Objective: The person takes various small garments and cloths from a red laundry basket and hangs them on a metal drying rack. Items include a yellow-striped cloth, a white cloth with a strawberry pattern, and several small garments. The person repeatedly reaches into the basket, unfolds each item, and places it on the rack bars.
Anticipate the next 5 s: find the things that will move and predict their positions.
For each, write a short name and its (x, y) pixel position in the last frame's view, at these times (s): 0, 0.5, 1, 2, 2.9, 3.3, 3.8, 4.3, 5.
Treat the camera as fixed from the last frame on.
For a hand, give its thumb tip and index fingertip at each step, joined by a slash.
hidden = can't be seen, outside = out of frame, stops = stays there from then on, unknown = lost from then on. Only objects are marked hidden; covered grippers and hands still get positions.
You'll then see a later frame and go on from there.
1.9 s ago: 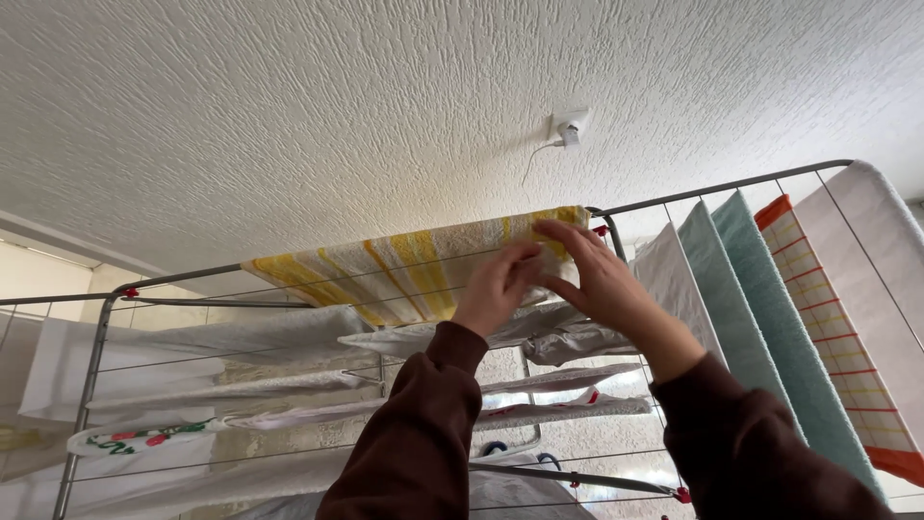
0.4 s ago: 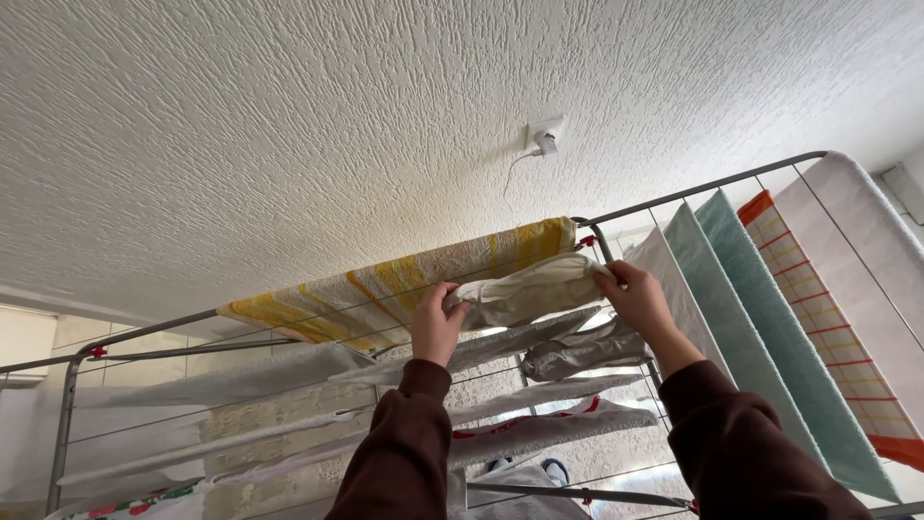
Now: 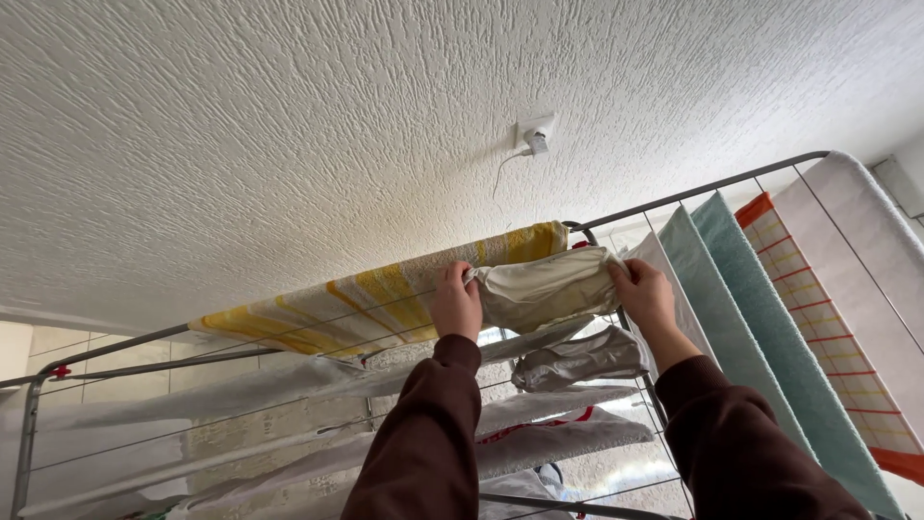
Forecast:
cream underwear: (546, 289) (553, 287) (558, 293) (547, 295) (545, 295) (532, 303) (528, 310) (524, 305) (515, 311)
left hand: (473, 281)/(468, 271) (503, 303)/(501, 292) (502, 297)/(495, 292) (488, 316)/(486, 308) (479, 318)/(479, 308) (460, 320)/(460, 315) (468, 320)/(469, 313) (444, 326)/(452, 313) (447, 432)/(459, 431)
right hand: (609, 267)/(614, 273) (610, 264)/(616, 271) (611, 256)/(612, 265) (599, 276)/(593, 263) (603, 290)/(597, 270) (593, 300)/(587, 275) (587, 295)/(579, 279) (599, 287)/(597, 278) (640, 354)/(629, 340)

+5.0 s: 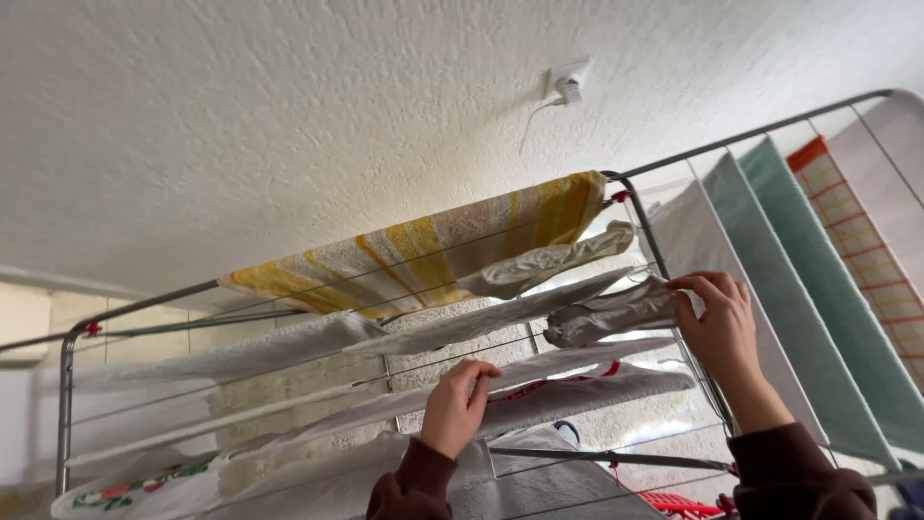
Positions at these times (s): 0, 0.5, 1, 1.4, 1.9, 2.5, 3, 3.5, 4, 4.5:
left hand: (485, 378)/(497, 377) (623, 441)/(632, 444) outside outside outside outside outside outside outside outside
right hand: (682, 300)/(669, 287) (865, 440)/(847, 425) outside outside outside outside outside outside outside outside

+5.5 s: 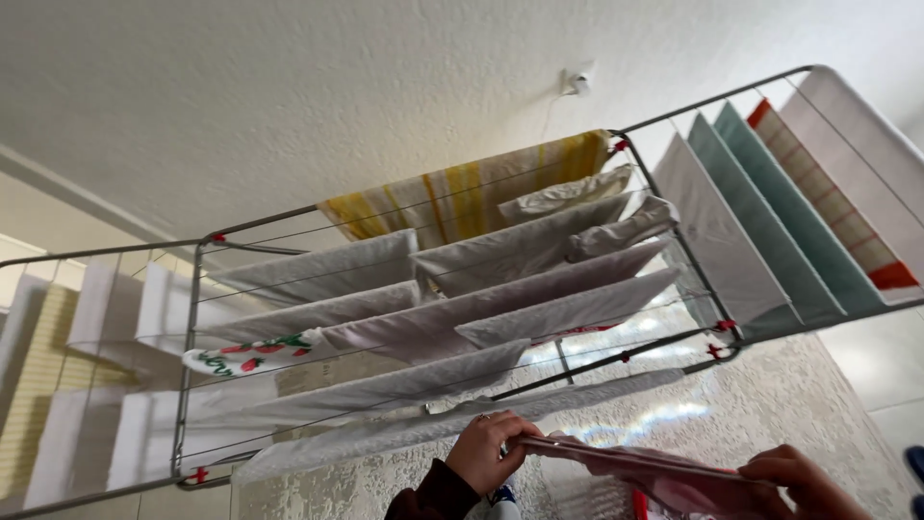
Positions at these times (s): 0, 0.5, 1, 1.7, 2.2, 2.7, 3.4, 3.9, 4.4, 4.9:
pink underwear: (642, 469) (516, 396) (447, 393) (207, 416) (312, 418) (313, 423) (331, 394) (293, 395) (260, 410) (244, 430)
left hand: (524, 440)/(541, 437) (407, 411)/(405, 410) (344, 460)/(338, 463) (253, 504)/(239, 508) (403, 464)/(398, 452) (283, 460)/(293, 453) (296, 435)/(298, 419) (273, 423)/(273, 415) (198, 448)/(201, 438) (207, 445)/(206, 441)
right hand: (757, 483)/(744, 471) (669, 361)/(666, 351) (610, 304)/(606, 301) (361, 324)/(350, 323) (401, 425)/(394, 423) (355, 430)/(362, 435) (362, 426)/(383, 438) (349, 411)/(351, 404) (312, 447)/(296, 417) (333, 431)/(321, 418)

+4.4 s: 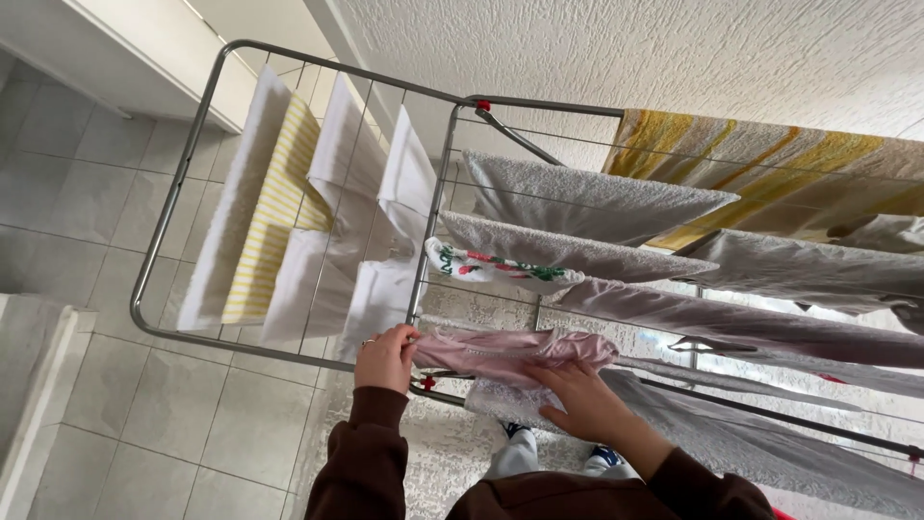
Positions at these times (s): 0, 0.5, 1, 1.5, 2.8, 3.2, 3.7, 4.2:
pink underwear: (513, 354) (478, 358) (487, 366) (493, 365) (512, 370) stops
left hand: (408, 347)/(414, 340) (412, 345)/(411, 339) (406, 349)/(412, 342) (428, 359)/(424, 353) outside outside outside outside
right hand: (542, 407)/(525, 364) (550, 390)/(531, 365) (556, 389)/(549, 362) (563, 390)/(559, 364) outside outside outside outside

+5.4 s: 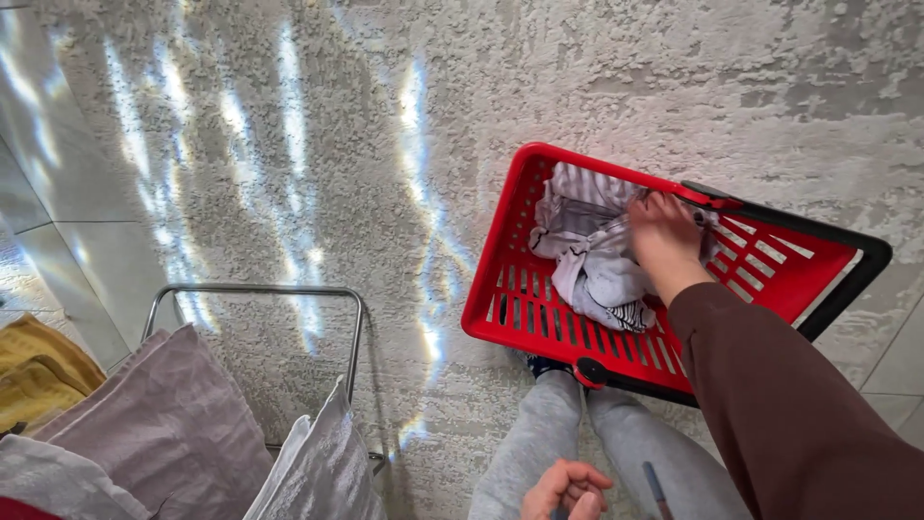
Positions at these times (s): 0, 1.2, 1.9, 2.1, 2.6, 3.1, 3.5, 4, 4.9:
left hand: (594, 489)/(605, 481) outside outside outside unknown
right hand: (649, 235)/(633, 200) outside unknown

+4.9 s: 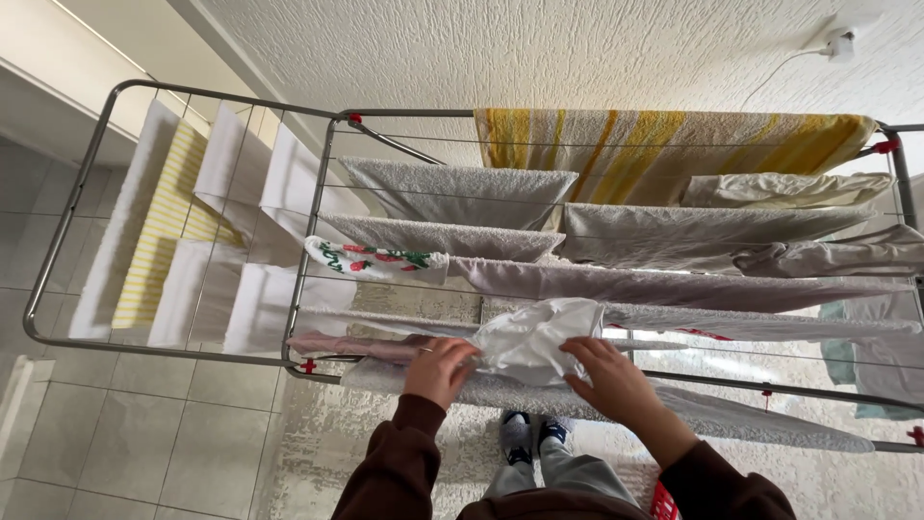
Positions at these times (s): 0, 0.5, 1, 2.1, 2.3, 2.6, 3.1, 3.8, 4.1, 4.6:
white underwear: (534, 339) (533, 351) (521, 360) (540, 370) (540, 370) (540, 370) (540, 370) (540, 370) hidden hidden
left hand: (468, 368)/(472, 356) (465, 369)/(467, 360) (456, 369)/(457, 355) (476, 367)/(482, 360) (509, 380)/(525, 383) (576, 403)/(596, 412) (711, 500)/outside outside outside outside
right hand: (567, 378)/(559, 354) (565, 392)/(557, 371) (578, 379)/(568, 362) (641, 392)/(632, 368) (659, 420)/(647, 405) (717, 472)/(699, 457) outside outside outside outside

